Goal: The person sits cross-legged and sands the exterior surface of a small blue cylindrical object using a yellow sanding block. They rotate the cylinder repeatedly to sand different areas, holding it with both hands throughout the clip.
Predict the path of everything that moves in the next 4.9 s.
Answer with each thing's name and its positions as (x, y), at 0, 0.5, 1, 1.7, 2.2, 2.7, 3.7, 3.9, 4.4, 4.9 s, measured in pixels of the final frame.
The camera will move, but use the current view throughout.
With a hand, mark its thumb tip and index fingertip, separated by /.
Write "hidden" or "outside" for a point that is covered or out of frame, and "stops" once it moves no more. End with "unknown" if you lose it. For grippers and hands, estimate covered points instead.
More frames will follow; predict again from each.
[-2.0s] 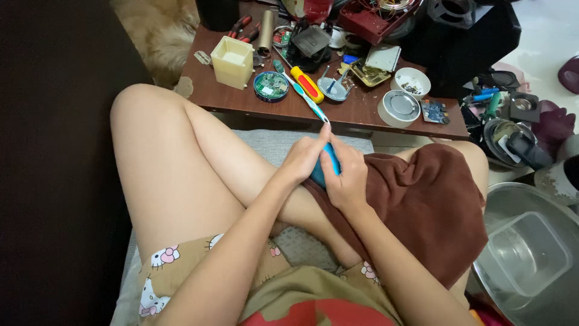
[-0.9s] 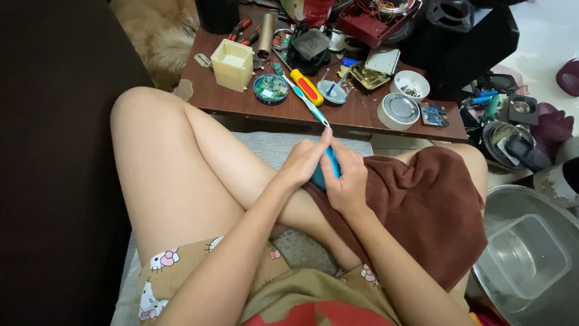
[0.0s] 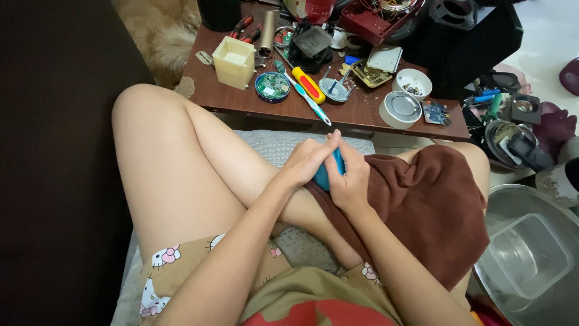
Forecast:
blue metal cylinder: (330, 167) (323, 163) (330, 162) (328, 159) (334, 148) (317, 142) (318, 150) (316, 149) stops
small yellow sanding pad: hidden (328, 145) hidden hidden (347, 134) (331, 145) (332, 153) (328, 160) (333, 156) (334, 154)
left hand: (337, 134)/(324, 168) (319, 123)/(320, 154) (327, 128)/(319, 161) (322, 126)/(313, 160) (325, 125)/(317, 129) (320, 120)/(315, 130) (329, 133)/(324, 134) (324, 129)/(322, 134) (319, 125)/(322, 131) (315, 119)/(325, 130)
right hand: (327, 155)/(331, 136) (329, 155)/(331, 142) (319, 157)/(329, 143) (309, 166)/(332, 144) (318, 157)/(349, 128) (334, 148)/(332, 143) (335, 150)/(334, 130) (328, 160)/(332, 129) (334, 155)/(336, 128) (339, 151)/(337, 130)

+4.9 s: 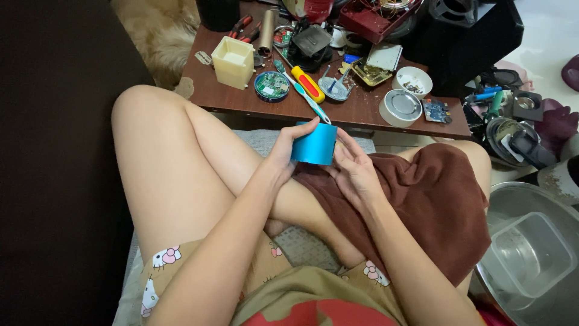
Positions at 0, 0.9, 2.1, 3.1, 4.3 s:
left hand: (314, 118)/(324, 130) (325, 127)/(329, 126) (319, 127)/(324, 123) (329, 126)/(330, 132) (326, 127)/(328, 133)
right hand: (338, 150)/(336, 129) (335, 150)/(330, 137) (336, 151)/(331, 136) (327, 154)/(323, 142) (333, 151)/(323, 143)

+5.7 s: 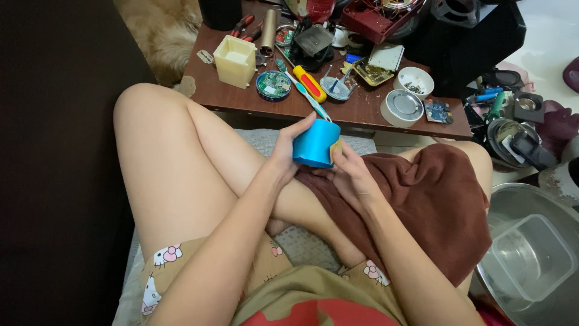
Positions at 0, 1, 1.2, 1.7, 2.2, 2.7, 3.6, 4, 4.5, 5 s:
blue metal cylinder: (316, 143) (325, 158) (324, 156) (320, 151) (319, 148) (319, 148) (324, 143) (325, 143) (327, 141) (328, 136)
small yellow sanding pad: (335, 150) (326, 161) (326, 162) (341, 149) (336, 153) (340, 149) (351, 142) (327, 154) (331, 149) (337, 144)
left hand: (310, 113)/(323, 126) (334, 139)/(334, 139) (331, 135)/(334, 138) (321, 122)/(329, 132) (318, 119)/(329, 131) (315, 117)/(326, 133) (305, 114)/(323, 126) (318, 121)/(320, 122) (319, 119)/(321, 127) (314, 114)/(318, 128)
right hand: (338, 150)/(323, 135) (326, 162)/(322, 147) (326, 163)/(323, 145) (340, 147)/(325, 137) (335, 152)/(322, 140) (340, 149)/(324, 140) (353, 139)/(334, 134) (329, 155)/(326, 145) (333, 149)/(326, 147) (339, 145)/(331, 147)

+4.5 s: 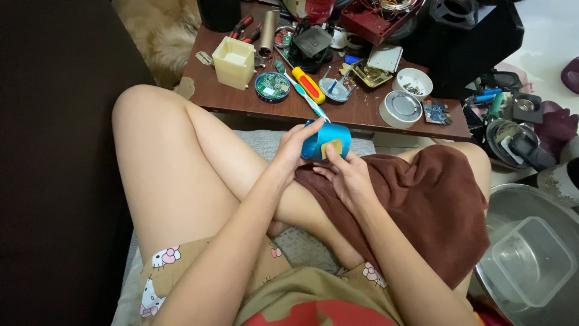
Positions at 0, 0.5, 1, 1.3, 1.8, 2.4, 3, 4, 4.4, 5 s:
blue metal cylinder: (327, 141) (328, 136) (321, 146) stops
small yellow sanding pad: (331, 149) (337, 144) (346, 139) (334, 149) (334, 151) (328, 155) (340, 146) (338, 149) (324, 159) (345, 143)
left hand: (319, 119)/(321, 127) (314, 113)/(318, 128) (314, 141)/(316, 132) (310, 137)/(316, 126) (305, 141)/(313, 128) (309, 138)/(315, 128) (307, 138)/(315, 127) (309, 135)/(314, 127) (309, 135)/(314, 128) (312, 138)/(318, 128)
right hand: (333, 148)/(326, 147) (339, 145)/(331, 147) (347, 138)/(331, 142) (334, 149)/(325, 151) (334, 151)/(326, 152) (330, 156)/(324, 156) (340, 146)/(327, 146) (337, 149)/(327, 149) (323, 161)/(320, 153) (346, 141)/(330, 145)

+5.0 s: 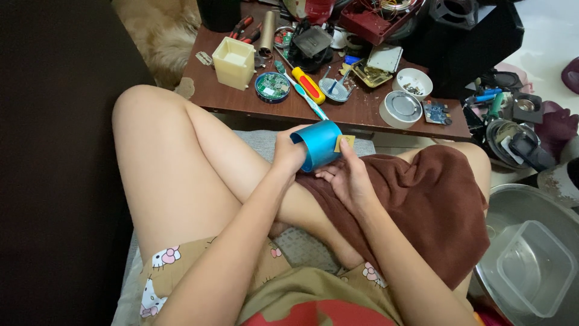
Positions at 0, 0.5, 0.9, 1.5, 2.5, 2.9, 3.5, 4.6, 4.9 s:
small yellow sanding pad: (345, 143) (330, 152) (331, 151) (331, 152) (329, 154) (340, 145) (327, 149) (339, 143) (333, 151)
left hand: (312, 138)/(318, 128) (309, 134)/(315, 127) (308, 132)/(313, 127) (307, 132)/(311, 131) (307, 133)/(308, 136) (310, 139)/(317, 126) (315, 142)/(322, 128) (318, 142)/(323, 130) (311, 142)/(316, 127)
right hand: (345, 141)/(330, 145) (330, 153)/(324, 153) (331, 150)/(322, 149) (330, 153)/(325, 153) (328, 155)/(324, 153) (340, 144)/(324, 148) (329, 150)/(321, 148) (339, 143)/(324, 140) (332, 152)/(328, 142)

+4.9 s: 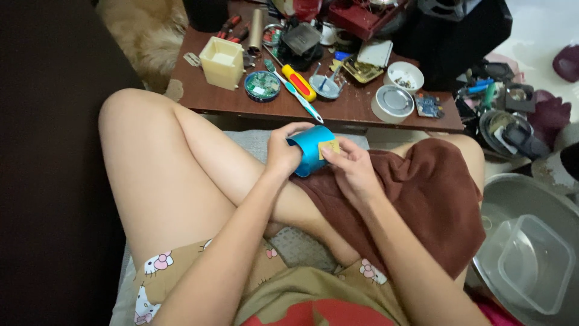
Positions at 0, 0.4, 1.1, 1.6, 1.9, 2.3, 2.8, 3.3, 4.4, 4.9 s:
blue metal cylinder: (312, 150) (329, 136) (325, 146) (321, 155) stops
small yellow sanding pad: (328, 149) (337, 149) (340, 140) (324, 158) (322, 162) (315, 169) (322, 141) (319, 153) (329, 149) (328, 152)
left hand: (306, 140)/(312, 125) (299, 121)/(304, 129) (320, 145)/(326, 143) (314, 130)/(313, 146) (310, 128)/(316, 143) (304, 128)/(308, 146) (311, 145)/(316, 151) (306, 135)/(312, 142) (311, 139)/(312, 147) (314, 136)/(318, 145)
right hand: (328, 150)/(324, 140) (335, 150)/(342, 139) (341, 140)/(331, 139) (325, 158)/(321, 150) (325, 159)/(320, 151) (313, 169)/(312, 158) (330, 141)/(319, 146) (317, 157)/(314, 153) (326, 155)/(322, 154) (327, 158)/(326, 157)

